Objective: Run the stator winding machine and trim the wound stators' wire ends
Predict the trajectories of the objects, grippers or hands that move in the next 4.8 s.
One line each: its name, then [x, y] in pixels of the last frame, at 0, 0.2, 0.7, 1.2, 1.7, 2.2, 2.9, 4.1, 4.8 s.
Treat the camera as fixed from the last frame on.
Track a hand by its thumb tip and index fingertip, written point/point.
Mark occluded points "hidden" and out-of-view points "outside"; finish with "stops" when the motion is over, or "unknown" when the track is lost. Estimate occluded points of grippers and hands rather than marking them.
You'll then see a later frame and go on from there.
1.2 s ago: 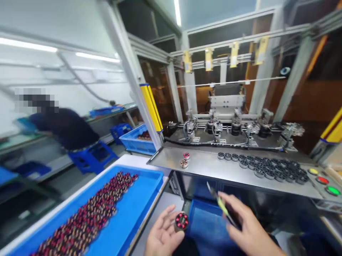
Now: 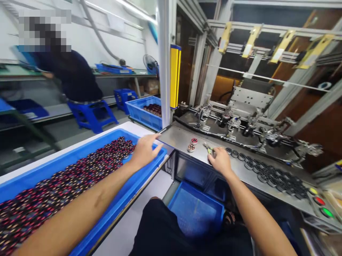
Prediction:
copper-wire wound stator: [191, 148] [191, 148] [184, 145] [206, 228] [209, 221] [211, 219] [215, 211] [220, 225] [217, 230]
left hand: [161, 146]/[159, 137] [188, 142]/[188, 139] [189, 144]/[187, 138] [198, 235]/[199, 210] [204, 233]/[206, 206] [208, 230]/[209, 200] [211, 224]/[211, 194] [218, 238]/[219, 205] [221, 240]/[223, 217]
right hand: [210, 154]/[213, 151] [211, 154]/[215, 154] [219, 162]/[218, 158] [216, 229]/[220, 239] [236, 253]/[219, 236] [227, 246]/[219, 240] outside/[214, 252] [231, 232]/[237, 241] [230, 227]/[230, 234]

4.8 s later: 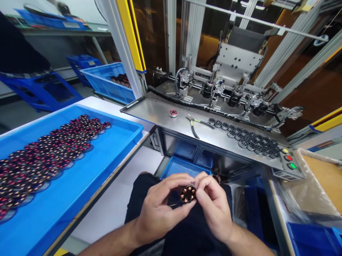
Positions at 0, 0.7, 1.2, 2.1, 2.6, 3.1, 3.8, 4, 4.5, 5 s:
copper-wire wound stator: [188, 194] [188, 196] [186, 194] [187, 198] [190, 204] [195, 209] [194, 198] [196, 195] [199, 193] [201, 194]
left hand: [191, 202]/[191, 183] [192, 206]/[193, 187] [190, 204]/[191, 183] [190, 206]/[193, 185] [195, 220]/[198, 190] [199, 232]/[206, 203] [202, 229]/[194, 176] [185, 215]/[203, 190] [174, 210]/[190, 196] [194, 209]/[198, 194]
right hand: [199, 190]/[200, 196] [206, 185]/[205, 191] [201, 197]/[201, 201] [203, 208]/[200, 214] [199, 234]/[196, 211] [201, 234]/[198, 229] [213, 201]/[206, 206] [214, 194]/[208, 201] [213, 188]/[209, 199] [218, 200]/[213, 208]

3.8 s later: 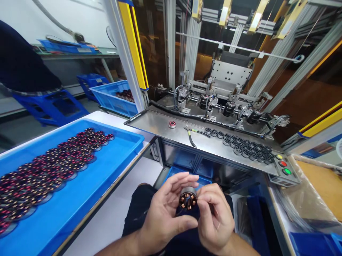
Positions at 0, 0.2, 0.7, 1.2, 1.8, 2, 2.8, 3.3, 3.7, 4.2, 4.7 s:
copper-wire wound stator: [188, 198] [190, 196] [192, 194] [194, 196] [196, 198] [193, 197] [192, 203] [194, 198] [192, 198] [195, 191] [197, 192]
left hand: [194, 226]/[188, 179] [179, 212]/[197, 193] [170, 208]/[184, 197] [188, 209]/[192, 196] [191, 209]/[197, 202] [192, 216]/[191, 194] [182, 224]/[190, 198] [189, 207]/[199, 188] [182, 221]/[185, 188] [190, 213]/[198, 186] [195, 197]/[207, 192]
right hand: [204, 200]/[198, 206] [205, 195]/[200, 201] [205, 190]/[201, 200] [208, 200]/[204, 206] [210, 203]/[205, 206] [207, 197]/[204, 205] [204, 196]/[200, 202] [208, 212]/[207, 198] [209, 202]/[204, 207] [213, 195]/[207, 203] [218, 192]/[212, 201]

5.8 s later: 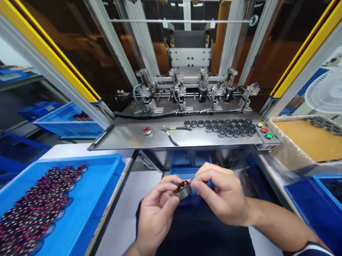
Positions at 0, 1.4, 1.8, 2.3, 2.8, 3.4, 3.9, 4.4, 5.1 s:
green-handled wire cutters: [172, 133] [172, 133] [172, 133] [172, 133] [172, 133] [167, 132] [177, 126] [200, 208] [183, 211]
copper-wire wound stator: [183, 190] [187, 195] [185, 194] [184, 198] [175, 205] [123, 208] [118, 215] [146, 192] [153, 194]
left hand: [177, 197]/[176, 189] [192, 204]/[188, 183] [188, 206]/[185, 185] [182, 206]/[189, 191] [174, 212]/[179, 198] [129, 214]/[125, 196] [118, 214]/[118, 206] [149, 197]/[147, 181] [157, 199]/[154, 183]
right hand: [194, 182]/[194, 192] [192, 210]/[189, 187] [197, 193]/[198, 201] [192, 200]/[199, 204] [183, 222]/[186, 205] [162, 137]/[163, 130] [169, 136]/[169, 133] [199, 235]/[191, 201] [190, 226]/[168, 201]

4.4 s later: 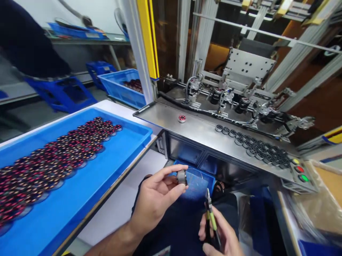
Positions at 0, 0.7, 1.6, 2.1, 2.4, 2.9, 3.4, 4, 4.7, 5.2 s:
green-handled wire cutters: [211, 217] [202, 212] [206, 218] [205, 218] [207, 219] [206, 215] [220, 225] [215, 233] [214, 227] [216, 208]
copper-wire wound stator: [182, 178] [188, 182] [187, 188] [190, 194] [190, 197] [194, 200] [193, 199] [193, 200] [193, 197] [187, 192]
left hand: [184, 184]/[184, 167] [191, 190]/[190, 173] [185, 190]/[186, 182] [188, 196]/[192, 191] [188, 199]/[193, 193] [190, 207]/[196, 201] [187, 205]/[195, 197] [188, 204]/[193, 198] [183, 202]/[191, 195] [180, 196]/[189, 193]
right hand: [206, 244]/[206, 205] [204, 230]/[197, 196] [209, 235]/[200, 200] [207, 232]/[200, 201] [208, 235]/[201, 200] [208, 230]/[204, 200] [222, 255]/[213, 209] outside/[195, 224] outside/[201, 211] [217, 248]/[209, 197]

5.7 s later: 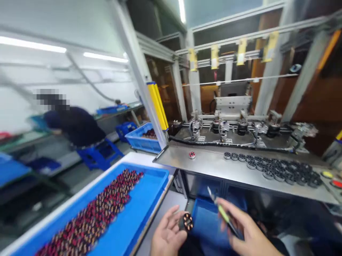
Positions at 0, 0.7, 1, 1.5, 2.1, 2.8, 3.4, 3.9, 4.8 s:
green-handled wire cutters: [223, 212] [208, 157] [208, 158] stops
copper-wire wound stator: [165, 207] [136, 191] hidden hidden hidden hidden hidden hidden hidden
red-wire wound stator: [192, 155] [192, 155] [192, 155] [195, 157] [189, 200] [196, 225] [200, 215] [211, 242] [216, 234]
right hand: [230, 229]/[219, 200] [208, 161]/[210, 156] [208, 161]/[209, 156] [209, 165]/[210, 160] unknown

